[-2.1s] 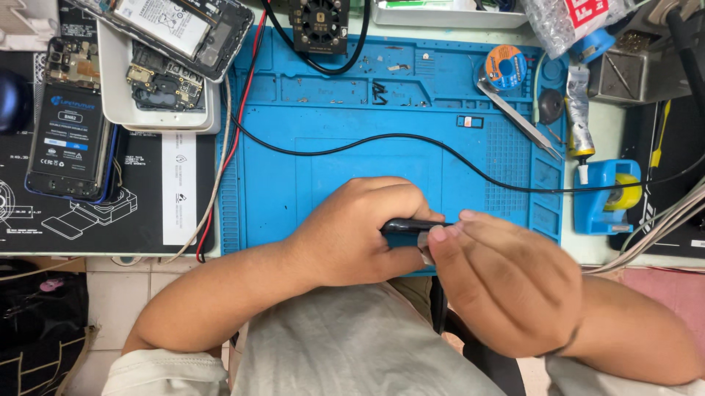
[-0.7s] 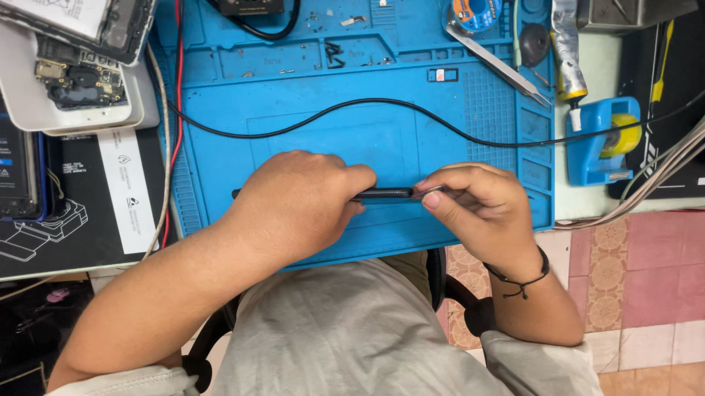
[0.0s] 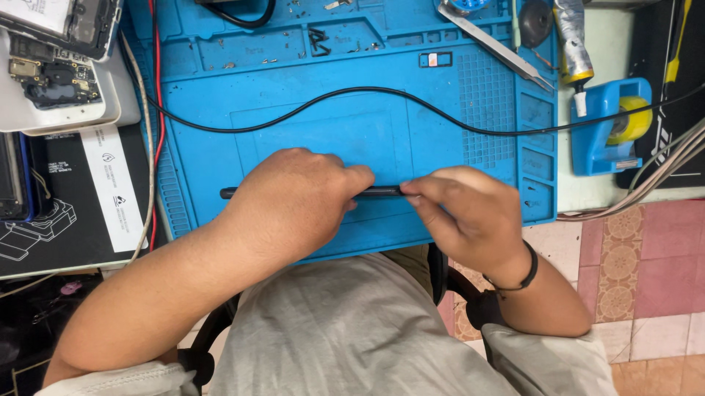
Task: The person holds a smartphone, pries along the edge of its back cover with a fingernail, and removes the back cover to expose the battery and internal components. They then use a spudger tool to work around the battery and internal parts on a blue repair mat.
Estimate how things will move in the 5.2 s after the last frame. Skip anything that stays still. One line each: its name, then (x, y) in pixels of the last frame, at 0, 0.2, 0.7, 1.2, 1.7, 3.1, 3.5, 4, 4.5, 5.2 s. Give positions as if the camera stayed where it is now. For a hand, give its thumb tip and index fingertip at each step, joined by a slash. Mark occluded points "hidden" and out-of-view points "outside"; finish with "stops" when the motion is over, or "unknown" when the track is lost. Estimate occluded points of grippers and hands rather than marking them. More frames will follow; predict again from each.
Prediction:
black smartphone: (363, 191) (367, 192) (360, 195) (321, 191) (317, 184) (270, 179) (277, 166) (295, 168) (291, 173) (299, 163)
metal pry pick: (403, 202) (399, 206) (402, 190) (384, 191) (358, 195) hidden (433, 177) stops
left hand: (344, 204)/(345, 196) (334, 200)/(345, 194) (342, 208)/(346, 198) (310, 211)/(302, 195) (307, 208)/(292, 197) (260, 149)/(214, 96) (313, 197)/(258, 97) (331, 216)/(250, 88) (330, 216)/(242, 91) (313, 223)/(260, 85)
right hand: (412, 194)/(413, 186) (409, 199)/(404, 191) (406, 201)/(405, 190) (383, 198)/(379, 185) (353, 190)/(348, 181) (339, 211)/(334, 176) (331, 208)/(319, 177) (339, 187)/(339, 156) (337, 192)/(337, 159) (355, 149)/(353, 110)

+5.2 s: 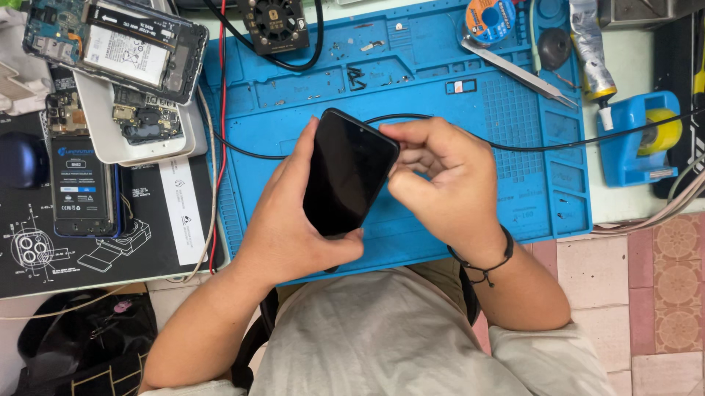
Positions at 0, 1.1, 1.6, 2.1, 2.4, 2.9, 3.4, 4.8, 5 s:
black smartphone: (344, 181) (363, 193) (362, 188) (352, 187) (355, 186) (354, 188) (342, 182) (391, 178) (404, 180)
dark phone back cover: hidden (360, 194) (359, 190) hidden hidden hidden (338, 187) (337, 194) (337, 198)
left hand: (356, 234)/(313, 117) (374, 256)/(353, 162) (376, 256)/(357, 162) (320, 206)/(301, 137) (320, 205)/(305, 140) (312, 195)/(306, 149) (362, 228)/(325, 148) (352, 225)/(326, 154) (345, 231)/(329, 159)
right hand: (393, 167)/(391, 134) (373, 272)/(366, 173) (379, 274)/(376, 169) (367, 268)/(379, 163) (368, 263)/(389, 163) (365, 266)/(389, 166) (365, 269)/(378, 157) (419, 221)/(389, 186) (428, 222)/(402, 188)

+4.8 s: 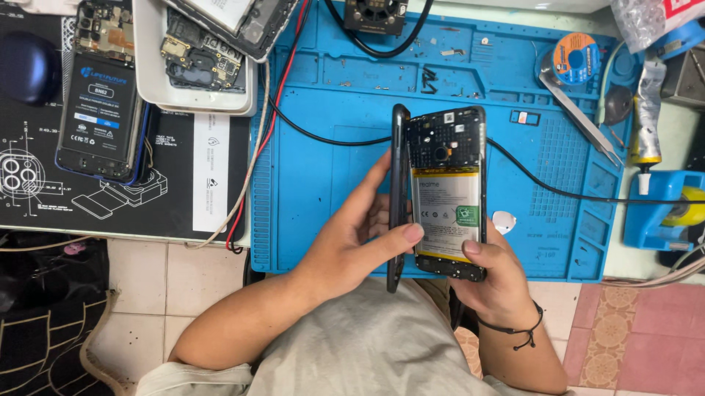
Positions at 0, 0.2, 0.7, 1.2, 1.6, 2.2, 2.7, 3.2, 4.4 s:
black smartphone: (448, 192) (455, 197) (456, 195) (463, 197) (455, 202) (444, 159) (444, 159) (444, 159) (439, 198)
dark phone back cover: (397, 198) (396, 201) (343, 179) (345, 191) (350, 194) (332, 193) (344, 202) (371, 214) (343, 197)
left hand: (411, 235)/(390, 153) (404, 238)/(392, 159) (337, 209)/(360, 170) (343, 209)/(355, 169) (341, 211)/(359, 167) (317, 214)/(345, 171) (342, 245)/(344, 168) (378, 279)/(362, 179) (351, 240)/(336, 166)
right hand: (473, 244)/(437, 199) (473, 245)/(446, 204) (462, 239)/(457, 203) (467, 236)/(480, 193) (447, 243)/(476, 219) (401, 186)/(403, 161) (394, 180)/(397, 143) (388, 195)/(408, 160) (412, 224)/(468, 166)

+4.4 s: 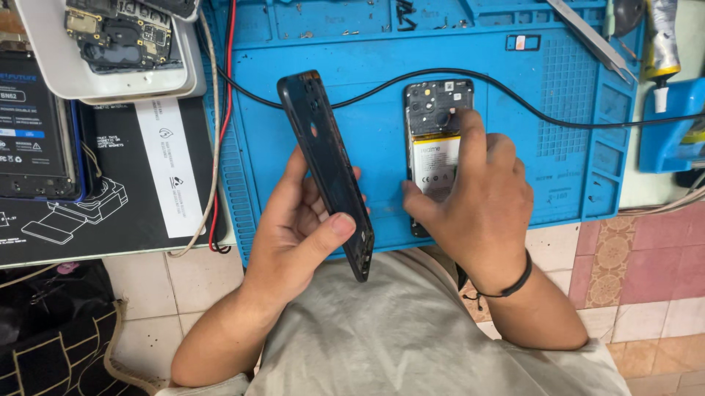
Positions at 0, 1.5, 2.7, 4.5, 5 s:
black smartphone: (437, 156) (433, 157) (436, 165) (329, 178) (328, 177)
dark phone back cover: (327, 174) (348, 157) (451, 11) (460, 5) (460, 5)
left hand: (345, 223)/(314, 139) (360, 196)/(348, 121) (369, 229)/(370, 187) (353, 222)/(326, 131) (351, 221)/(330, 132)
right hand: (411, 190)/(466, 113) (431, 179)/(446, 136) (528, 8)/outside unknown

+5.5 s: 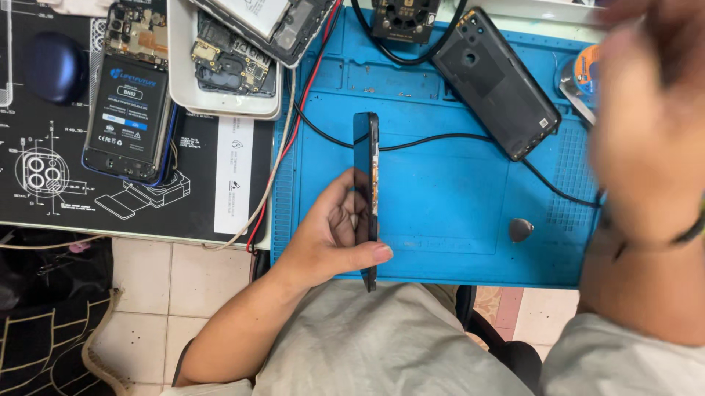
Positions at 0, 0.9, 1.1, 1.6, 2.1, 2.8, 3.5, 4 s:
black smartphone: (368, 201) (384, 278) (373, 277) (390, 258) (396, 237) (422, 235) stops
black and green toothbrush: hidden (462, 272) (452, 292) (464, 313) (604, 244) stops
left hand: (385, 255)/(382, 189) (392, 349)/(388, 236) (388, 348)/(380, 243) (405, 332)/(401, 233) (419, 303)/(406, 222) (456, 309)/(441, 222) (455, 314)/(437, 210) (456, 314)/(440, 221)

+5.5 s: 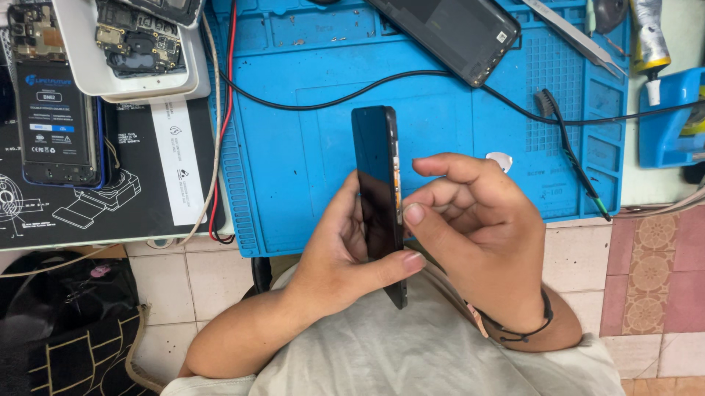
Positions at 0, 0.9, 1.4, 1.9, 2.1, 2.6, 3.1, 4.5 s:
black smartphone: (381, 204) (370, 198) (371, 199) (371, 200) (367, 198) (334, 196) (364, 172) (383, 174)
left hand: (418, 262)/(398, 196) (420, 261)/(388, 193) (417, 259)/(388, 191) (417, 264)/(388, 193) (409, 255)/(382, 184) (325, 243)/(380, 190) (377, 274)/(384, 234) (335, 220)/(307, 149)
right hand: (413, 212)/(422, 169) (410, 219)/(424, 184) (410, 219)/(424, 184) (410, 219)/(424, 176) (392, 247)/(401, 169) (384, 214)/(387, 170) (404, 177)/(389, 156) (613, 127)/(630, 121)

